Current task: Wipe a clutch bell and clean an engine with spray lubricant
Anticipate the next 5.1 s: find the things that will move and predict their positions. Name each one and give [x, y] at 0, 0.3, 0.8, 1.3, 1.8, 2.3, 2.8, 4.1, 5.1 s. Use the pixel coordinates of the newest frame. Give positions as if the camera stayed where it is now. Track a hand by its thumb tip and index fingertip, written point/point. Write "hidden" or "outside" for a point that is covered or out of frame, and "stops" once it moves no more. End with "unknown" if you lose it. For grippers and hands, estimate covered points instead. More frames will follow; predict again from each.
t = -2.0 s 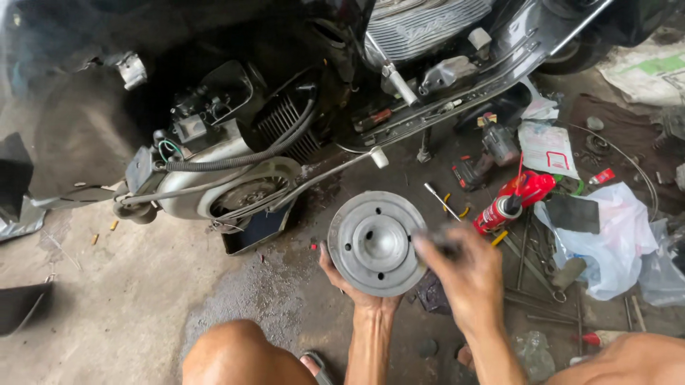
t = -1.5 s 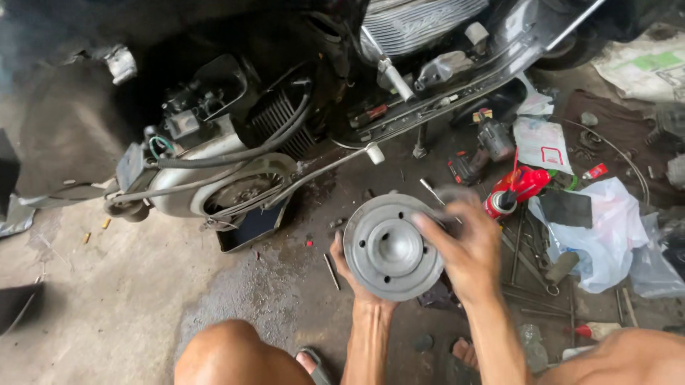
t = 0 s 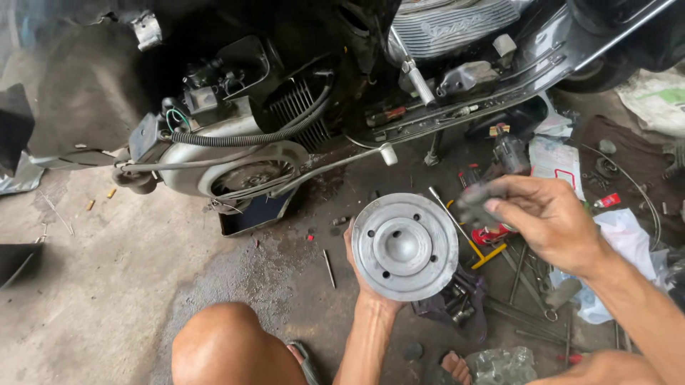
round silver finned clutch bell: [405, 247] [405, 246] [413, 247] [419, 249] [428, 259] [418, 256] [417, 258] [410, 268] [414, 264]
small dark grey sandpaper piece: [474, 205] [461, 198] [456, 207] [470, 231] [484, 211] [481, 239] [461, 214] [468, 243] [447, 205]
left hand: [332, 286]/[360, 270] [336, 282]/[365, 267] [336, 283]/[366, 269] [335, 276]/[368, 262] [355, 273]/[403, 256] [353, 241]/[413, 224] [349, 253]/[396, 225] [345, 253]/[395, 226] [351, 247]/[407, 223]
right hand: [487, 208]/[468, 199] [471, 206]/[460, 196] [457, 216]/[451, 197] [471, 245]/[465, 216] [461, 223]/[470, 215] [464, 256]/[468, 251] [442, 230]/[448, 227] [453, 263]/[457, 256] [445, 216]/[450, 211]

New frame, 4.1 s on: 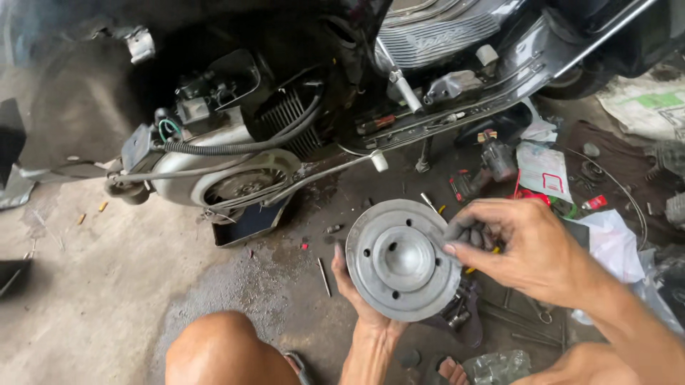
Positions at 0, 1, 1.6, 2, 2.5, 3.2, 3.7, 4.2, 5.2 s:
round silver finned clutch bell: [404, 260] [407, 255] [414, 257] [412, 265] [422, 266] [407, 257] stops
small dark grey sandpaper piece: [458, 232] [437, 198] [449, 214] [441, 255] [456, 259] [430, 262] [435, 236] [417, 271] [397, 266]
left hand: [341, 246]/[389, 220] [347, 240]/[401, 217] [349, 244]/[404, 221] [345, 241]/[401, 218] [350, 245]/[407, 224] [339, 248]/[394, 227] [335, 250]/[386, 224] [339, 251]/[389, 227] [342, 249]/[392, 234]
right hand: [444, 251]/[448, 245] [436, 208]/[441, 204] [438, 225]/[450, 218] [439, 263]/[449, 249] [456, 259]/[454, 258] [428, 270]/[438, 260] [431, 246]/[442, 241] [412, 285]/[422, 277] [392, 278]/[400, 270]

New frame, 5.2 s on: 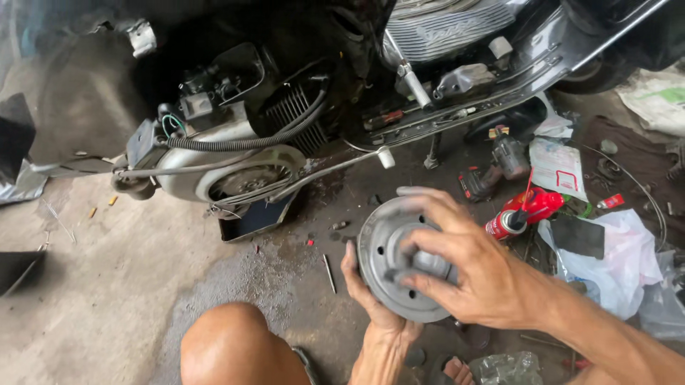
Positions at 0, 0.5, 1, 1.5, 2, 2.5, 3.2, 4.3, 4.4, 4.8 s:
round silver finned clutch bell: [414, 258] [414, 255] [427, 261] [411, 258] [410, 263] [417, 262] [422, 258] [396, 245] [391, 237] [391, 256]
small dark grey sandpaper piece: [402, 267] [404, 253] [448, 210] [411, 238] [391, 276] [403, 266] [461, 229] [466, 356] [467, 366] [470, 261]
left hand: [346, 247]/[399, 232] [353, 238]/[406, 224] [379, 282]/[392, 205] [341, 266]/[391, 225] [342, 266]/[396, 238] [350, 257]/[398, 232] [357, 247]/[409, 222] [347, 244]/[386, 224] [348, 235]/[392, 216] [366, 238]/[391, 237]
right hand: [397, 279]/[405, 271] [396, 264]/[406, 245] [438, 212]/[452, 204] [429, 235]/[417, 234] [413, 278]/[389, 272] [432, 257]/[413, 266] [445, 236]/[446, 224] [471, 372]/[412, 287] outside/[427, 351] [468, 276]/[461, 253]

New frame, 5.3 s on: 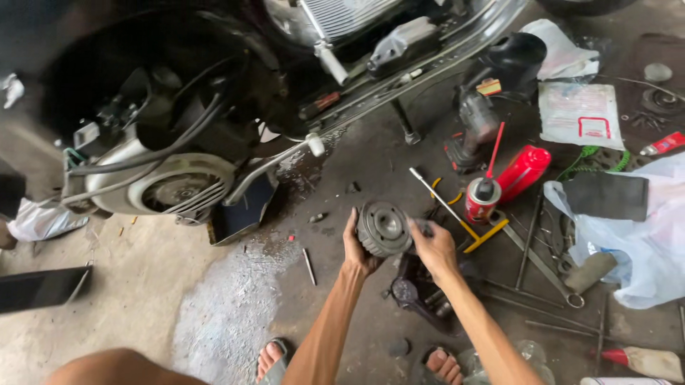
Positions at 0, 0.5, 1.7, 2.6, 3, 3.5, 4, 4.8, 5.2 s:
round silver finned clutch bell: [384, 228] [409, 209] [389, 205] stops
small dark grey sandpaper piece: [398, 346] [398, 346] [398, 346] [398, 346] [388, 325] [290, 205] [301, 161] [213, 85] [201, 75]
dark purple pouch of sockets: [424, 291] [424, 291] [493, 298] [536, 273] [536, 273] [536, 273] hidden hidden hidden
black corrugated hose: [150, 156] [150, 156] [150, 156] [150, 156] [150, 156] [150, 156] [150, 156] [73, 174] hidden
left hand: [357, 208]/[383, 209] [404, 191]/[405, 204] [451, 289]/[437, 290] [309, 266]/[304, 245] [276, 262]/[285, 242] [274, 214]/[279, 193] [159, 122]/[164, 100] [131, 84]/[116, 58] [133, 90]/[132, 104]
right hand: [409, 221]/[416, 225] [423, 211]/[436, 197] [551, 270]/[543, 252] [387, 345]/[386, 331] [382, 334]/[382, 308] [296, 208]/[298, 202] [293, 170]/[295, 150] [204, 86]/[212, 85] [189, 78]/[195, 68]

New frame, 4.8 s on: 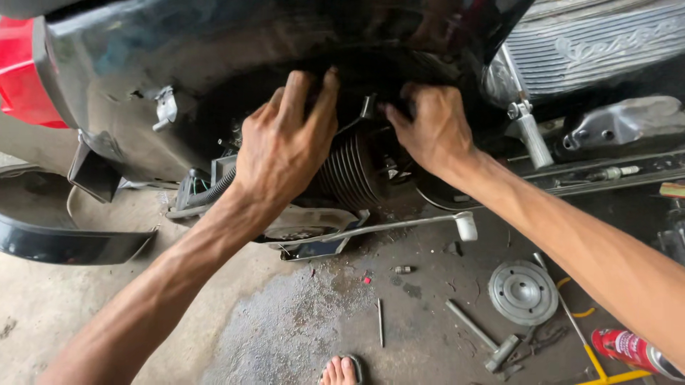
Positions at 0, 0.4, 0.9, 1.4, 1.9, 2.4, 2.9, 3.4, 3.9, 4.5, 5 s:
small dark grey sandpaper piece: [398, 107] [396, 96] [425, 142] [452, 184] [458, 201] [399, 139] [363, 120] [367, 125] [429, 179] [563, 315] [474, 266]
black corrugated hose: [223, 184] hidden hidden hidden [319, 145] [271, 112] [259, 112] [257, 109] [271, 105] stops
left hand: [328, 100]/[332, 69] [316, 98]/[307, 114] [375, 129]/[348, 115] [348, 130]/[347, 121] [339, 181]/[339, 111] [222, 143]/[221, 113] [178, 153]/[180, 137] [168, 169]/[195, 153] [280, 206]/[284, 175] [394, 214]/[399, 211] [457, 267]/[450, 274]
right hand: [387, 106]/[395, 106] [382, 97]/[390, 84] [437, 155]/[421, 106] [444, 179]/[440, 165] [462, 203]/[450, 185] [406, 136]/[390, 124] [367, 122]/[353, 97] [374, 121]/[354, 95] [426, 186]/[424, 159] [542, 309]/[539, 294] [470, 283]/[462, 275]

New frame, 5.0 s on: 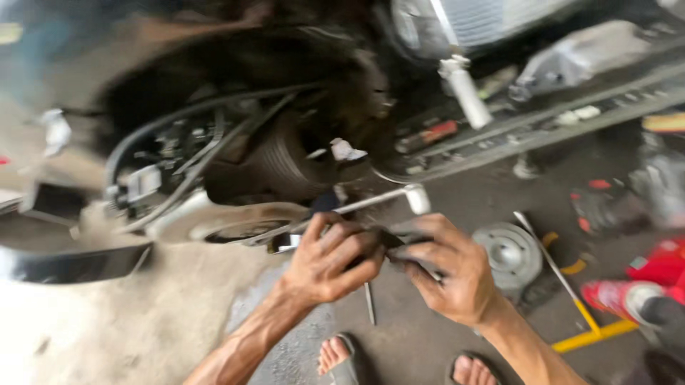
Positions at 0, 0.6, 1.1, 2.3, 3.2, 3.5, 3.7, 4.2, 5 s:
small dark grey sandpaper piece: [394, 246] [338, 135] [355, 127] [412, 202] hidden hidden hidden hidden [354, 148]
silver kick-start lever: [359, 204] [359, 204] [359, 204] [326, 218] [326, 220] [327, 220] [321, 222] [350, 217] [354, 212]
left hand: [376, 249]/[375, 256] [280, 169]/[273, 153] [263, 170]/[266, 153] [393, 212]/[400, 210] [402, 215]/[389, 218] [401, 212]/[397, 199] [389, 212]/[381, 205] [256, 232]/[223, 244] [273, 231]/[232, 240]
right hand: [398, 263]/[392, 255] [326, 141]/[331, 140] [353, 132]/[346, 128] [408, 227]/[406, 217] [407, 239]/[418, 236] [401, 239]/[414, 231] [406, 237]/[415, 233] [408, 233]/[410, 232] [330, 151]/[330, 140]

